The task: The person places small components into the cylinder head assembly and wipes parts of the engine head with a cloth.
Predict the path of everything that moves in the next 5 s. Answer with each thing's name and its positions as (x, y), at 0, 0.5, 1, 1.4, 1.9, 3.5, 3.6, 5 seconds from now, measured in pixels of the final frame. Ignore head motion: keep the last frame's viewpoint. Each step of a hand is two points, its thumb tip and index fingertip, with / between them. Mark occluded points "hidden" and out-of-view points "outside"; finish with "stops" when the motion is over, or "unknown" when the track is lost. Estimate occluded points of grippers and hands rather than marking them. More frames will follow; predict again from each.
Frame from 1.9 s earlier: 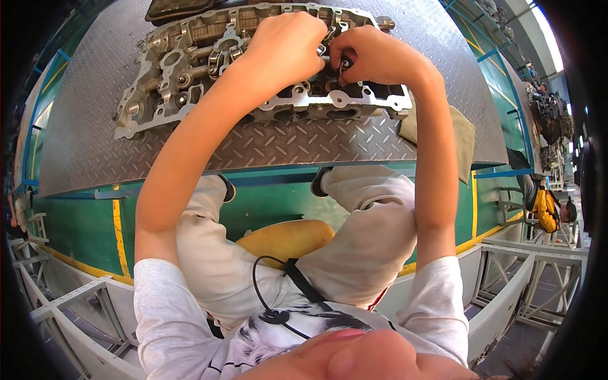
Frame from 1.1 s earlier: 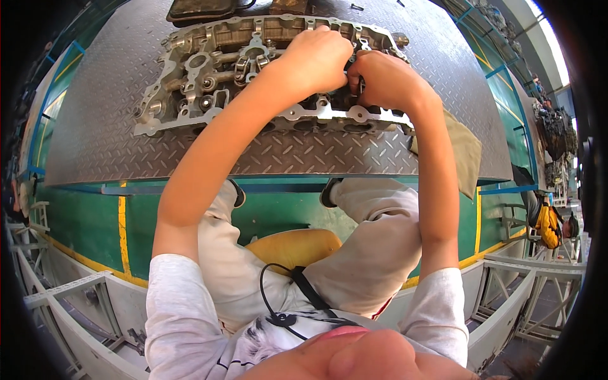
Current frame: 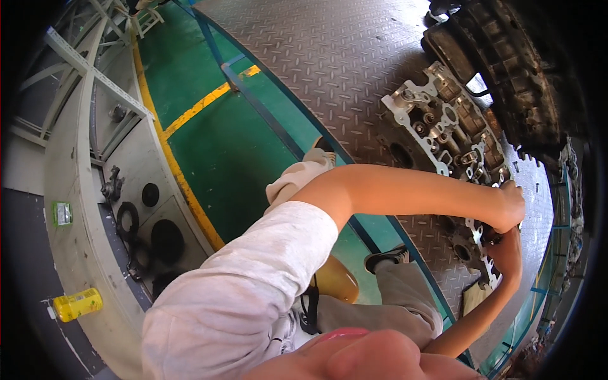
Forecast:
left hand: (498, 226)/(504, 216) (500, 224)/(504, 214) (498, 225)/(501, 219) (501, 231)/(504, 223) (497, 234)/(500, 227) (494, 220)/(498, 217) (493, 219)/(498, 216) (497, 211)/(500, 205)
right hand: (491, 241)/(495, 235) (504, 233)/(507, 221) (504, 233)/(508, 224) (501, 235)/(505, 228) (499, 237)/(503, 232) (496, 233)/(500, 223) stops

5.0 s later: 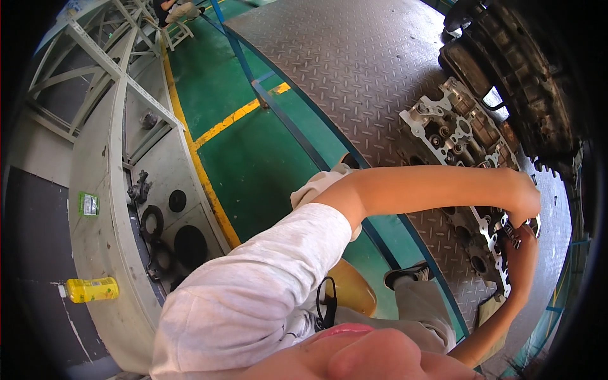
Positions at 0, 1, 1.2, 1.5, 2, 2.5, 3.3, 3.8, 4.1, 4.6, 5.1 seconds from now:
small steel rocker arm: (510, 233) (514, 240) (513, 239) (514, 239) (509, 232) (509, 235) (510, 233) (512, 246) (512, 254) (512, 254) hidden
left hand: (512, 220)/(515, 214) (509, 228)/(506, 217) (508, 228)/(506, 218) (508, 231)/(508, 220) (517, 134)/(509, 123) (494, 167)/(487, 147) (489, 160)/(492, 149) (483, 156)/(483, 149) (478, 165)/(474, 152) (477, 164)/(475, 147) (482, 173)/(485, 156)
right hand: (510, 242)/(514, 228) (507, 241)/(514, 231) (506, 239)/(513, 227) (509, 239)/(515, 229) (506, 238)/(514, 231) (507, 241)/(513, 235) (507, 239)/(514, 234) (504, 217)/(513, 211) (487, 182)/(497, 174) (486, 174)/(494, 171) (490, 180)/(501, 185)

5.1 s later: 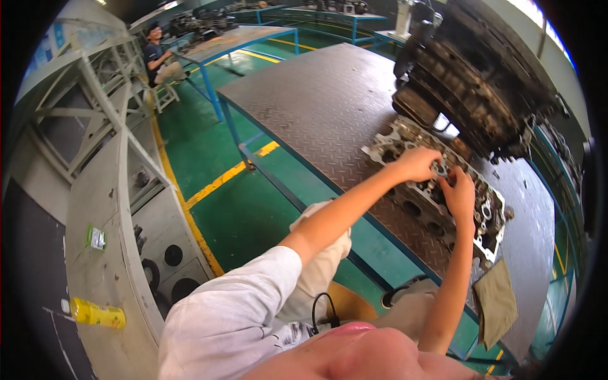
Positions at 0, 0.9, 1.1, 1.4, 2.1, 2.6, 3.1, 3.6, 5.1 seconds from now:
left hand: (435, 176)/(435, 164) (420, 176)/(419, 169) (432, 175)/(432, 169) (437, 185)/(437, 178) (440, 184)/(446, 178) (443, 189)/(446, 181) (444, 191)/(447, 181) (446, 195)/(447, 185) (454, 166)/(453, 165)
right hand: (442, 179)/(453, 179) (446, 193)/(449, 183) (448, 192)/(450, 182) (448, 190)/(452, 182) (452, 190)/(457, 182) (451, 192)/(456, 184) (454, 193)/(458, 186) (453, 196)/(457, 189) (469, 172)/(475, 163)

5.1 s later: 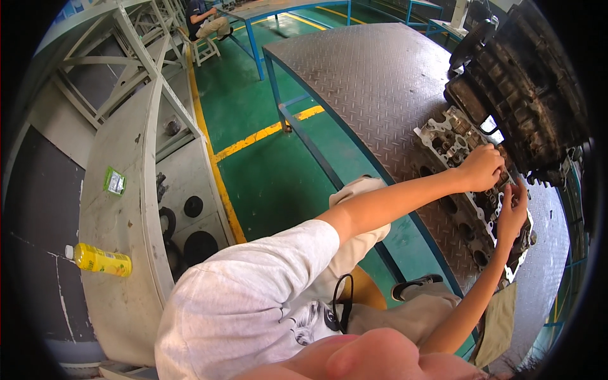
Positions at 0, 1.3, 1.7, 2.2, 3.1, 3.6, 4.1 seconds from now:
small steel rocker arm: hidden hidden hidden hidden hidden (479, 188) (491, 203)
left hand: (499, 176)/(498, 174) (482, 154)/(484, 150) (489, 162)/(490, 159) (494, 169)/(495, 165) (487, 207)/(494, 199) (481, 197)/(487, 191) (487, 199)/(489, 189)
right hand: (511, 187)/(518, 180) (490, 210)/(492, 204) (482, 209)/(488, 203) (480, 207)/(485, 203) (485, 206)/(487, 198) (473, 205)/(479, 199) (484, 206)/(491, 196)

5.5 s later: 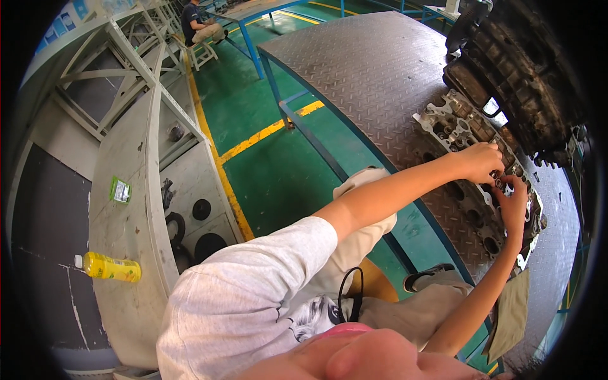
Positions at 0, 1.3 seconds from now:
left hand: (493, 187)/(497, 176) (495, 171)/(494, 160)

